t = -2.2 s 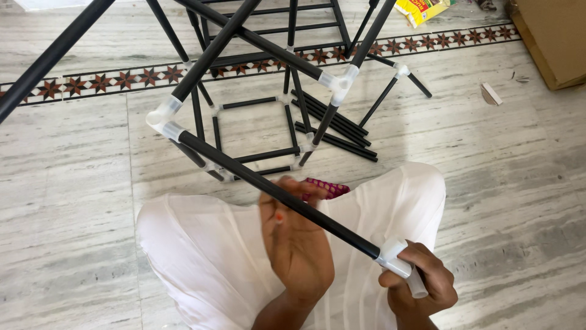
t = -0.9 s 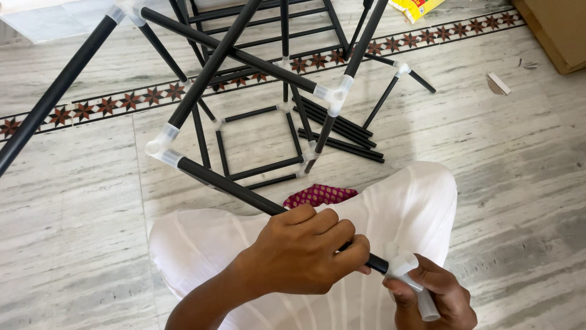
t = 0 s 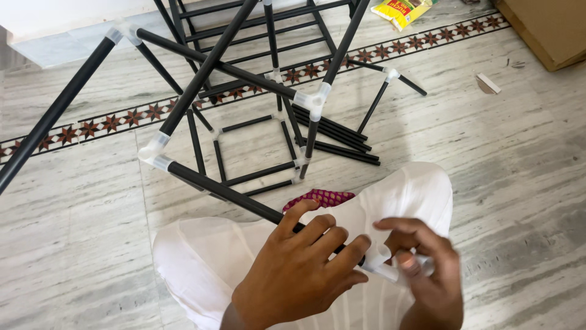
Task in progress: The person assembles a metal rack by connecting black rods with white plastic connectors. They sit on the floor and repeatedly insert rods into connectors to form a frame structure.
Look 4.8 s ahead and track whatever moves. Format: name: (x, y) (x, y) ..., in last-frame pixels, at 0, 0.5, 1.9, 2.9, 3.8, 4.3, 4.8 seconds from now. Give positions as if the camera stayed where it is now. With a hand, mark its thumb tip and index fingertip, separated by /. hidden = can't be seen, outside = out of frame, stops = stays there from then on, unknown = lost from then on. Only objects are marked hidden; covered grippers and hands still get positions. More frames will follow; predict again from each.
black rod frame with white connectors: (243, 128) (230, 123) (158, 144) (158, 138) (71, 137) (48, 173) (79, 194)
white plastic connector: (385, 261) (370, 254) outside outside outside outside outside
white plastic connector: hidden (359, 152) (296, 190) (304, 201) (306, 195) (270, 214) (279, 205)
left hand: (366, 285)/(360, 245) (195, 202)/(181, 197) (154, 223)/(188, 204) (54, 192)/(89, 193) (101, 195)/(68, 191) (101, 228)/(105, 228) (94, 264)/(94, 268)
right hand: (402, 253)/(389, 231) (358, 158)/(359, 142) (289, 195)/(283, 181) (300, 206)/(298, 200) (302, 197)/(299, 185) (269, 218)/(267, 205) (276, 207)/(273, 196)

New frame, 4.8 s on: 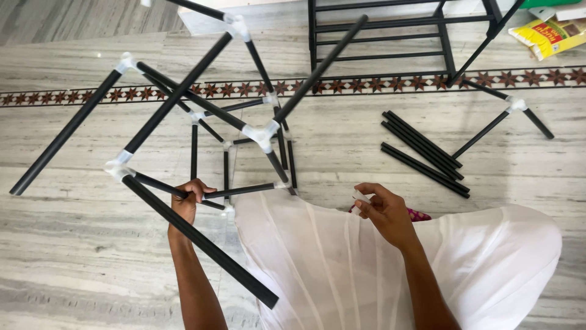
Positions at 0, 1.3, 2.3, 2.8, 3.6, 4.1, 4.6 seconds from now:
black rod frame with white connectors: (211, 138) (363, 100) (375, 101) (356, 101) (322, 115) (328, 116) (333, 113)
white plastic connector: (361, 201) (487, 236) (482, 276) (477, 280) (496, 275) (517, 278) (526, 273)
left hand: (198, 196)/(199, 199) (390, 248)/(381, 229) (467, 265)/(463, 245) (440, 250)/(430, 229) (447, 251)/(438, 232) (264, 180)/(241, 160) (268, 155)/(271, 133)
right hand: (357, 202)/(357, 191) (498, 253)/(513, 210) (472, 296)/(524, 258) (473, 300)/(511, 263) (493, 274)/(486, 248) (497, 259)/(491, 239) (503, 247)/(499, 231)

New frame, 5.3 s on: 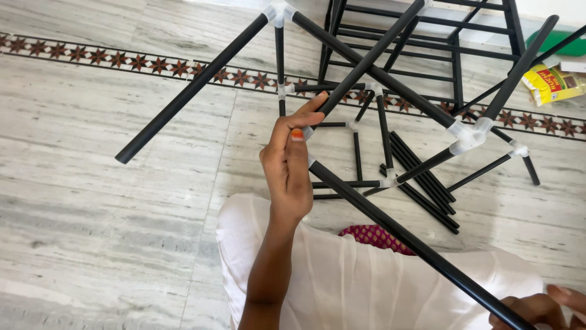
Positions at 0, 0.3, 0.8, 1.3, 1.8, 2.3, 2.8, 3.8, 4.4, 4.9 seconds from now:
black rod frame with white connectors: (357, 124) (361, 120) (359, 117) (353, 108) (345, 113) (336, 109) (383, 129) (379, 136) (363, 136) (358, 133)
white plastic connector: (536, 326) (542, 328) outside (502, 304) (485, 325) (459, 321) outside hidden (447, 326) (452, 329)
black rod: (425, 198) (425, 198) (425, 198) (425, 198) (423, 188) (415, 187) (452, 166) (547, 233) outside outside
left hand: (293, 127)/(320, 122) (298, 130)/(322, 120) (283, 147)/(296, 117) (274, 155)/(270, 130) (270, 171)/(274, 149) (258, 161)/(263, 143) outside/(416, 311) outside/(467, 323) (422, 316)/(441, 287) (427, 321)/(440, 287)
right hand: (535, 301)/(537, 273) (531, 319)/(531, 283) outside (480, 187)/(474, 183) (403, 201)/(410, 182) (402, 193)/(405, 186) (451, 157)/(454, 151) (498, 239)/(488, 228) outside/(452, 297) outside

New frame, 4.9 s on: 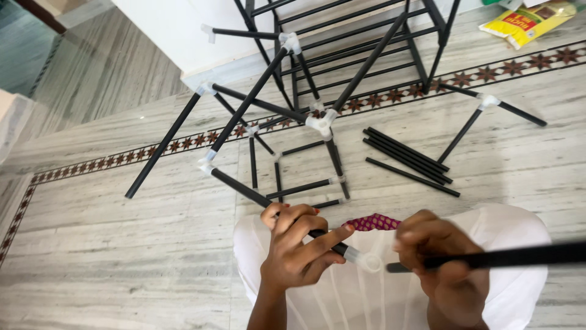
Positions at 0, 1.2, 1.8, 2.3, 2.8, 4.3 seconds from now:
white plastic connector: (209, 33) hidden (227, 22) (217, 18) (213, 24) (198, 29)
white plastic connector: (365, 261) (370, 309) (370, 302) (378, 299) (381, 304) (384, 271)
black rod: (490, 258) (432, 187) (431, 185) (429, 180) (429, 169) (435, 152)
left hand: (352, 261)/(348, 230) (386, 309)/(379, 279) (395, 315)/(380, 270) (399, 317)/(388, 274) (398, 315)/(390, 277) (360, 228)/(366, 218)
right hand: (462, 267)/(413, 241) (456, 165)/(448, 160) (455, 163)/(446, 158) (446, 162)/(439, 154) (437, 162)/(429, 145) (428, 197)/(417, 161)

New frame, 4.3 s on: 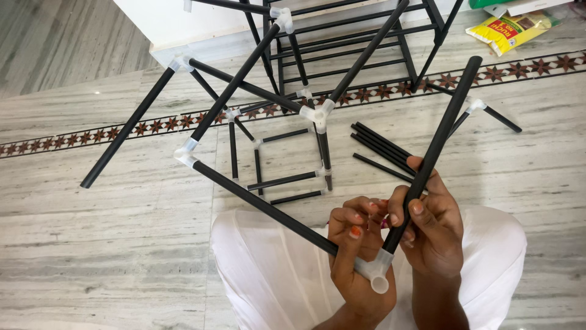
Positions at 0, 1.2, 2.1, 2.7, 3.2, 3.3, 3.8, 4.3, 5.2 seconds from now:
black rod frame with white connectors: (261, 133) (254, 131) (257, 132) (245, 136) (242, 134) (244, 131) (244, 137) (268, 125) (263, 130)
white plastic connector: (376, 273) (370, 260) (371, 262) (372, 266) (367, 263) (365, 262) (386, 259) hidden hidden
black rod: (431, 156) (397, 183) (408, 181) (375, 205) (392, 181) (387, 186) (378, 194) hidden hidden
left hand: (354, 229)/(361, 220) (282, 221)/(290, 207) (274, 215)/(279, 202) (268, 206)/(276, 202) (244, 193)/(261, 195) (244, 189)/(263, 194) (255, 191)/(268, 188) (322, 213)/(328, 206) (363, 228)/(367, 236)
right hand: (422, 200)/(410, 163) (397, 177)/(377, 179) (428, 162)/(403, 147) (384, 280)/(377, 240) (372, 270)/(388, 260) (374, 269)/(388, 257) (368, 245)/(389, 233) (370, 221)/(378, 210) (351, 240)/(352, 214)

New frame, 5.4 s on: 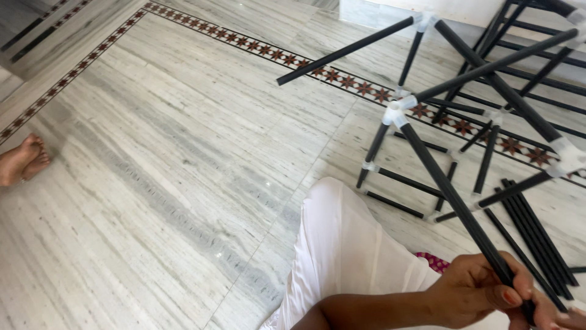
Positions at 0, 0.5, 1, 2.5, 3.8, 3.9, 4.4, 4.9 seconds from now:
black rod frame with white connectors: (462, 133) (435, 121) (419, 117) (433, 122) (445, 120) (448, 120) (449, 120) (456, 121)
white plastic connector: hidden outside (488, 322) outside outside outside outside outside
left hand: (500, 287)/(504, 295) (459, 260)/(474, 257) (434, 242)/(451, 242) (457, 251)/(473, 243) (486, 303)/(464, 273) (485, 305)/(464, 274) (496, 307)/(475, 270) (461, 284)/(465, 261)
right hand: (538, 312)/(529, 278) outside (488, 245)/(505, 241) outside (532, 325)/outside outside (537, 328)/outside outside

